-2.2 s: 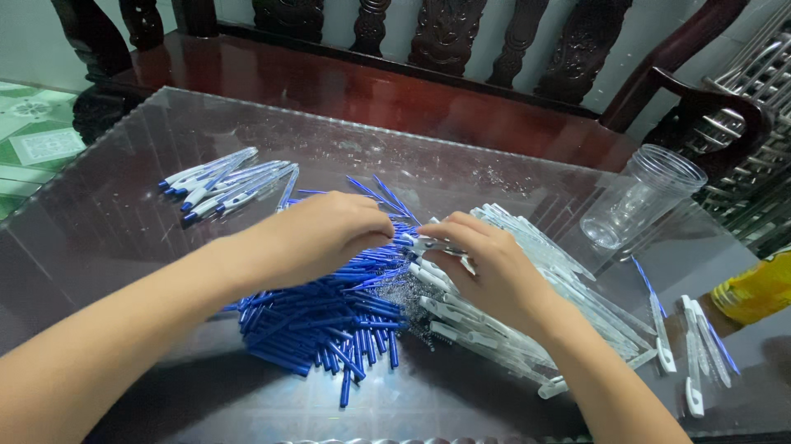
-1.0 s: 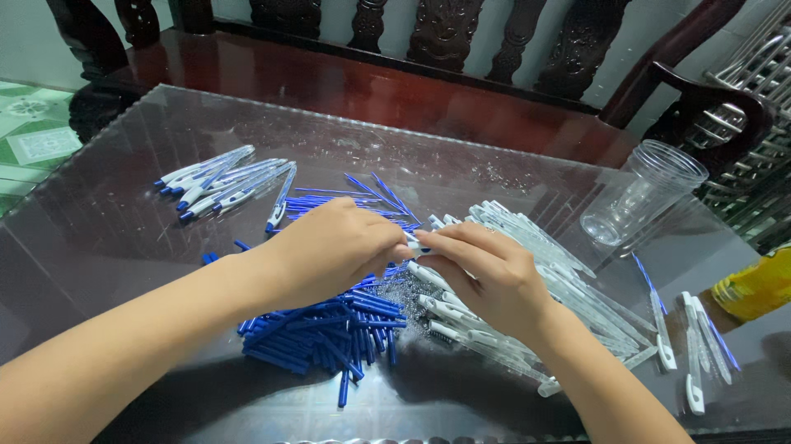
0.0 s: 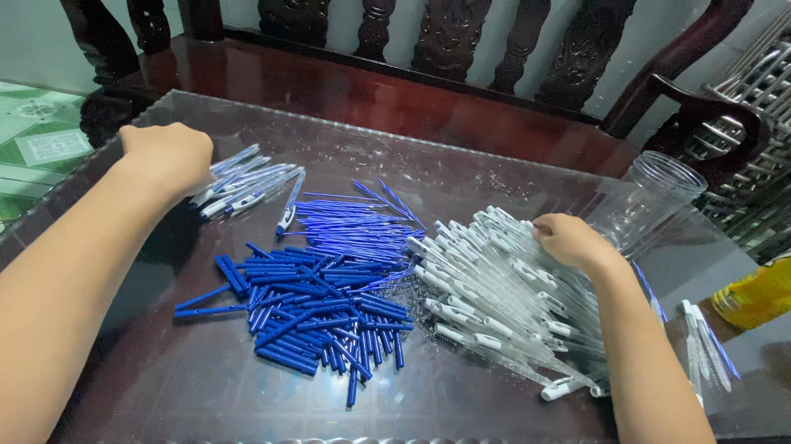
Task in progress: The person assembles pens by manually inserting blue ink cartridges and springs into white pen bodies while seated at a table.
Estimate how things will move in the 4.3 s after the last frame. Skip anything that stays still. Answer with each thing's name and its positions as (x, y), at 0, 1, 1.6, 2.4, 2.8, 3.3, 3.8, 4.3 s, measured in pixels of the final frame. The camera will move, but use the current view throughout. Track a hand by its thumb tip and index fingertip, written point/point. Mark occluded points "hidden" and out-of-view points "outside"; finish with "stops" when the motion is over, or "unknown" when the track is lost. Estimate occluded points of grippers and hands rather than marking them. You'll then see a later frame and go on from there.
white and clear pen body: hidden (473, 237) (448, 253) (466, 241) (465, 245) (455, 256) (481, 253) (479, 252)
left hand: (210, 175)/(194, 169) (378, 285)/(373, 281) (405, 254)/(399, 255) (337, 218)/(339, 205) (320, 206)/(318, 213) (391, 251)/(381, 246) (369, 267)/(366, 260) (378, 260)/(374, 252)
right hand: (539, 233)/(536, 223) (467, 232)/(451, 223) (439, 256)/(424, 258) (462, 237)/(433, 211) (442, 247)/(432, 216) (437, 262)/(437, 262) (460, 261)/(463, 265) (458, 260)/(457, 267)

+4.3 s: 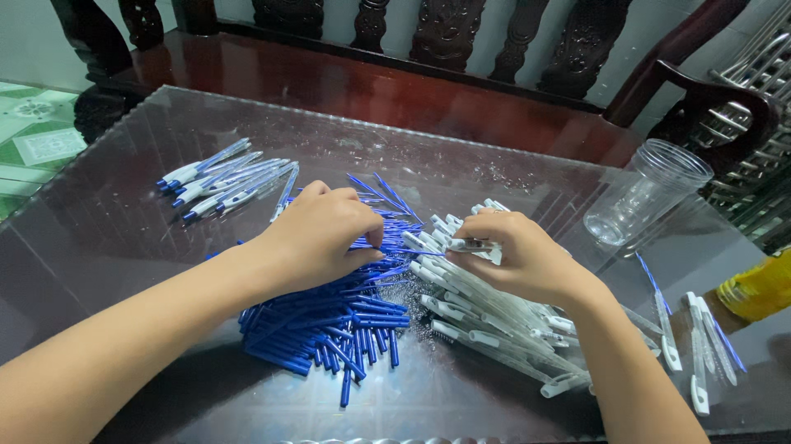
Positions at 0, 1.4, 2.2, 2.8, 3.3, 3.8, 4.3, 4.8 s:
white and clear pen body: (477, 247) (485, 228) (492, 225) (490, 226) (490, 222) (491, 219) (433, 231) (455, 214)
thin blue ink cartridge: (408, 252) (414, 213) (418, 200) (417, 201) (419, 198) (418, 195) (423, 229) (458, 216)
dark blue plastic plunger tube: hidden hidden hidden hidden hidden hidden (382, 223) (391, 201)
left hand: (374, 257)/(369, 249) (374, 211)/(391, 211) (365, 191)/(379, 194) (367, 195)/(379, 198) (365, 192)/(380, 195) (364, 190)/(381, 190) (398, 235)/(418, 203) (378, 209)/(375, 191)
right hand: (455, 256)/(454, 263) (455, 236)/(448, 217) (473, 220)/(456, 198) (475, 228)/(457, 199) (473, 225)/(454, 197) (473, 217)/(454, 193) (447, 237)/(426, 215) (458, 220)/(452, 209)

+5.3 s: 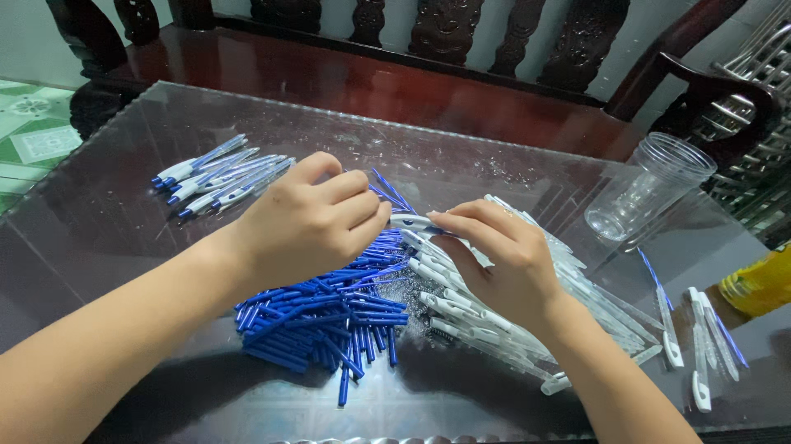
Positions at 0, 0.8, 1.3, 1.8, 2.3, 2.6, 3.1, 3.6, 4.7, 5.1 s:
white and clear pen body: (439, 227) (264, 146) (216, 161) (214, 171) stops
white and clear pen body: hidden hidden (539, 228) (528, 199) (459, 235) (457, 241) (455, 238) (447, 226) (459, 243) (467, 245)
thin blue ink cartridge: (442, 228) (277, 142) hidden hidden hidden hidden hidden hidden hidden hidden
left hand: (373, 204)/(363, 219) (226, 170)/(244, 168) (232, 176)/(207, 157) (369, 283)/(373, 278) (382, 246)/(376, 242) (376, 242)/(379, 241) (388, 235)/(396, 239) (400, 212)/(401, 213) (374, 245)/(371, 224) (345, 265)/(338, 258)
right hand: (442, 230)/(432, 222) (536, 205)/(528, 191) (521, 229)/(518, 221) (539, 205)/(530, 203) (455, 239)/(451, 240) (448, 246)/(445, 249) (447, 241)/(441, 244) (454, 229)/(432, 222) (448, 245)/(438, 244) (455, 251)/(449, 251)

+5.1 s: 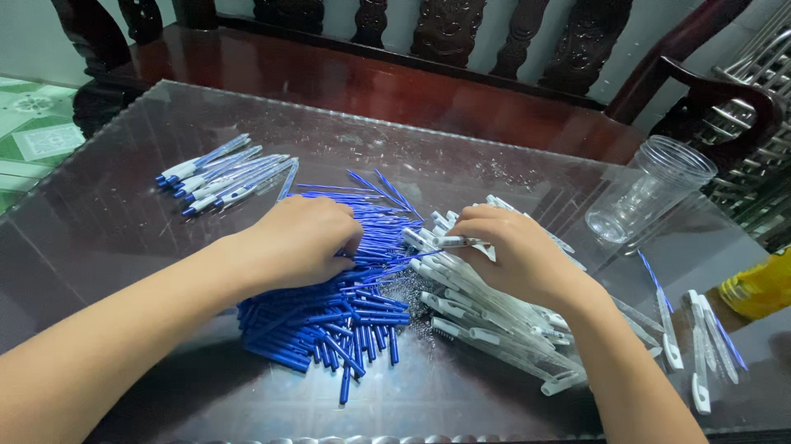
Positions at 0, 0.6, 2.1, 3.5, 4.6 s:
white and clear pen body: (470, 244) (468, 238) (473, 238) (445, 243) (454, 233)
thin blue ink cartridge: (408, 257) (407, 248) (420, 239) (444, 242) (457, 233)
dark blue plastic plunger tube: hidden hidden hidden (387, 238) (405, 223)
left hand: (348, 263)/(341, 256) (347, 251)/(342, 247) (396, 246)/(413, 233) (409, 258)/(423, 195) (353, 227)/(417, 187)
right hand: (458, 250)/(452, 250) (456, 241)/(450, 243) (460, 235)/(441, 235) (433, 242)/(423, 231) (435, 238)/(435, 221)

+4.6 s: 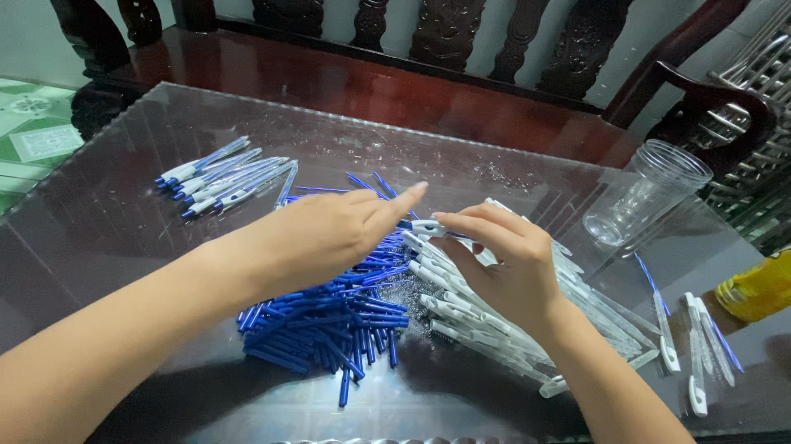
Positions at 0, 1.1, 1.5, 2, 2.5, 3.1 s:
white and clear pen body: (455, 234) (251, 148) (229, 166) (225, 173) stops
white and clear pen body: hidden hidden hidden (533, 229) (515, 198) (451, 238)
thin blue ink cartridge: (457, 234) (265, 144) hidden hidden hidden hidden
left hand: (354, 229)/(417, 189) (218, 166)/(217, 171) (229, 186)/(193, 171) (378, 293)/(375, 280) (388, 253)/(391, 251) (404, 230)/(413, 234)
right hand: (435, 240)/(436, 223) (523, 215)/(521, 193) (516, 225)/(515, 221) (519, 230)/(516, 213) (521, 200)/(506, 190) (446, 238)/(423, 232)

